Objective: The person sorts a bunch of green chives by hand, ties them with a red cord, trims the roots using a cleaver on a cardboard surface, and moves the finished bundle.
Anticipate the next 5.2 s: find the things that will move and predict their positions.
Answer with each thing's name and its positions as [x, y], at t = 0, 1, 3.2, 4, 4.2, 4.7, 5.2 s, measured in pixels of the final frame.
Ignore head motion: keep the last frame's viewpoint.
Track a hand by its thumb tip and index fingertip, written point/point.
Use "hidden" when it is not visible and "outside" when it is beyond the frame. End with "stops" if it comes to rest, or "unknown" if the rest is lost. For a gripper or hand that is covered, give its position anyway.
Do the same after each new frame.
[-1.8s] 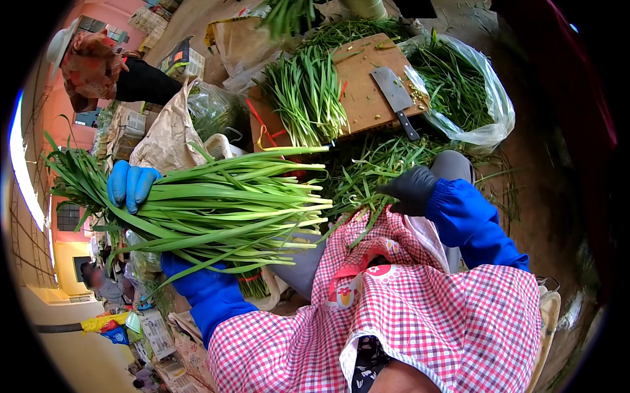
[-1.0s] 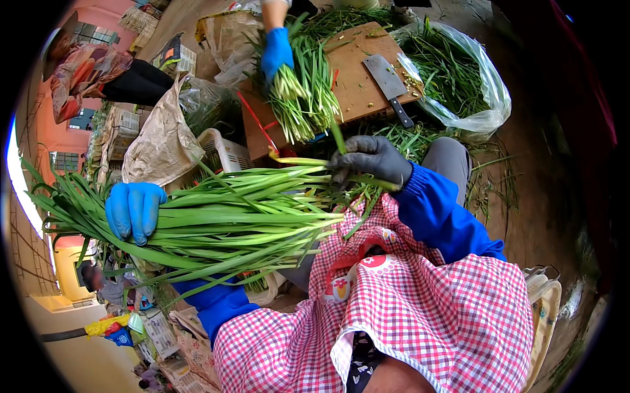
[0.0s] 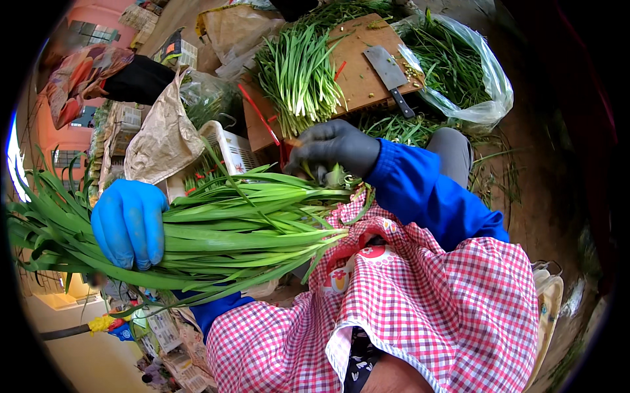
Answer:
bunch of green chives: [192, 232] [184, 209] [208, 186] [210, 185] [211, 181] [204, 188] [199, 173]
left hand: [113, 255]/[118, 264] [93, 214]/[96, 221] [123, 174]/[126, 180] [115, 173]/[118, 178] [117, 175]/[120, 181] [117, 181]/[119, 186] [104, 162]/[108, 168]
right hand: [299, 153]/[296, 160] [321, 158]/[307, 155] [314, 155]/[304, 143] [360, 168]/[351, 157] [333, 150]/[321, 145] [315, 158]/[300, 155] [361, 174]/[352, 157]

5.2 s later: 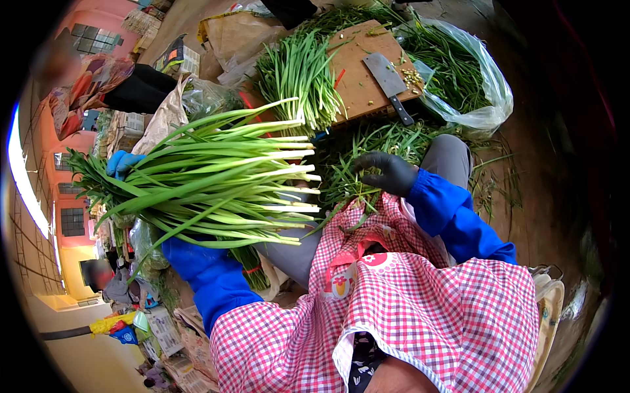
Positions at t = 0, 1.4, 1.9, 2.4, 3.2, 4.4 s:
bunch of green chives: [202, 180] [224, 175] [223, 169] [209, 163] [214, 166] [293, 107]
left hand: [109, 168]/[113, 174] [128, 153]/[133, 158] [134, 159]/[141, 163] [113, 178]/[115, 160] [125, 156]/[128, 138] [233, 31]/[256, 18]
right hand: [361, 182]/[352, 165] [332, 173]/[317, 172] [317, 174]/[303, 172] [342, 195]/[332, 192] [277, 191]/[258, 166] [262, 78]/[242, 72]

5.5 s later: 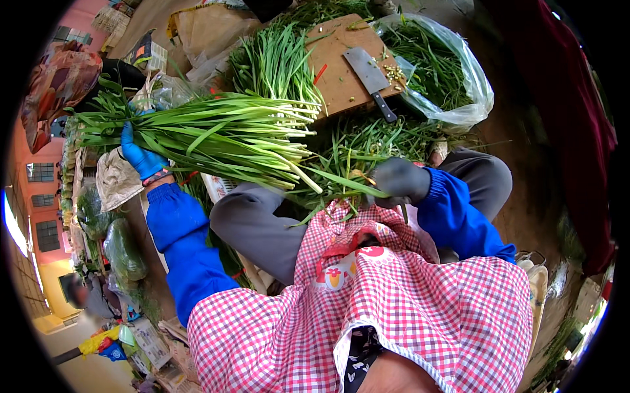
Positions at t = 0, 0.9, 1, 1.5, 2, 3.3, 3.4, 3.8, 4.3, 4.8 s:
bunch of green chives: [207, 133] [194, 121] [203, 119] [208, 121] [224, 124] [214, 122] [212, 123] [212, 124] [206, 119] [211, 117]
left hand: [128, 122]/[138, 109] [121, 136]/[128, 125] [123, 136]/[129, 125] [128, 147]/[137, 131] [147, 149]/[156, 131] [132, 148]/[141, 135] [130, 152]/[139, 138] [131, 149]/[139, 134] [123, 147]/[128, 130] [128, 143]/[131, 128]
right hand: [381, 191]/[370, 200] [379, 182]/[370, 157] [360, 157]/[354, 131] [320, 168]/[314, 162] [391, 172]/[379, 173] [361, 165]/[354, 158] [367, 180]/[363, 166] [342, 141]/[349, 129] [372, 160]/[366, 152] [343, 158]/[329, 146]

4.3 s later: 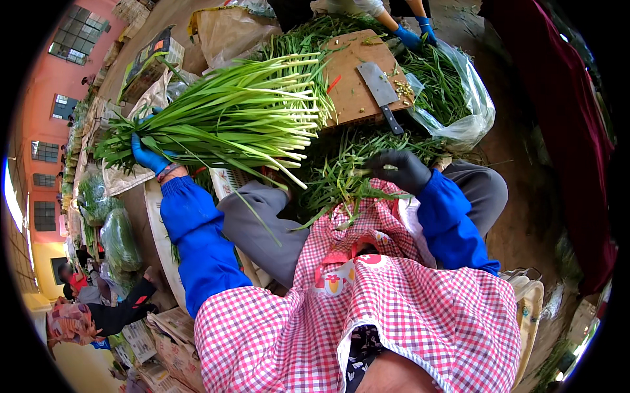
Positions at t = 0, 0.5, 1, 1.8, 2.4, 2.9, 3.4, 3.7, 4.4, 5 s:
bunch of green chives: [217, 118] [223, 116] [221, 122] [235, 125] [231, 136] [235, 133] [222, 146] [218, 150] [220, 154] [233, 160]
left hand: [133, 135]/[139, 119] [138, 131]/[144, 116] [146, 115]/[157, 101] [155, 145]/[157, 133] [158, 149]/[158, 137] [160, 142]/[161, 137] [140, 142]/[144, 144] [137, 151]/[138, 151] [134, 156]/[138, 157] [136, 150]/[135, 141]
right hand: [375, 169]/[369, 161] [349, 163]/[336, 150] [316, 167]/[308, 162] [350, 126]/[339, 120] [318, 140]/[310, 134] [311, 154]/[308, 142] [354, 199]/[347, 189] [362, 154]/[357, 136] [383, 176]/[373, 163] [367, 109]/[350, 107]

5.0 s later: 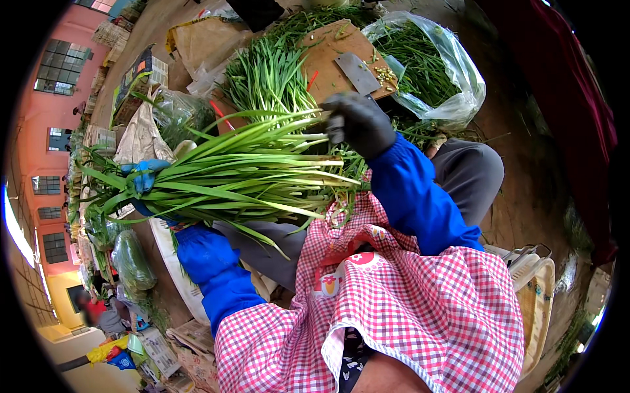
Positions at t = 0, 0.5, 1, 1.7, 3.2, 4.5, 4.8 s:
bunch of green chives: [219, 175] [217, 176] [195, 129] [378, 51] [361, 102] [344, 83] [354, 98]
left hand: [126, 180]/[123, 172] [123, 172]/[120, 157] [124, 109]/[132, 93] outside [329, 133]/[345, 129] [356, 133]/[352, 125] [348, 148]/[351, 148]
right hand: [340, 105]/[324, 106] [342, 139]/[328, 121] [360, 139]/[359, 92] [372, 46]/[366, 30] [359, 56]/[355, 57] [354, 137]/[363, 116] [363, 152]/[363, 150]

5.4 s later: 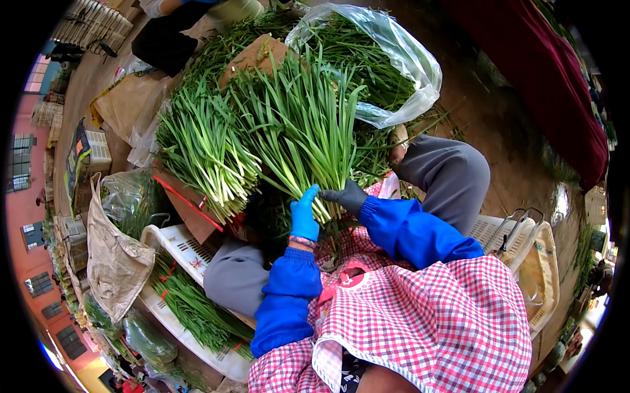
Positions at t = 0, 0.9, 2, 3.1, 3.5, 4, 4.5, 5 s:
bunch of green chives: [303, 130] [355, 55] [369, 74] [346, 75] stops
left hand: [312, 187]/[312, 186] [373, 97]/[369, 98] [369, 141]/[363, 135] [205, 195]/[211, 194] [222, 185]/[221, 179] [220, 174]/[224, 177] [207, 182]/[217, 182] [218, 165]/[194, 163]
right hand: [321, 191]/[321, 181] [377, 107]/[374, 105] [373, 120]/[380, 116] [208, 142]/[222, 103] [217, 178]/[199, 135] [229, 176]/[202, 153] [236, 158]/[223, 135] [269, 219]/[267, 209]

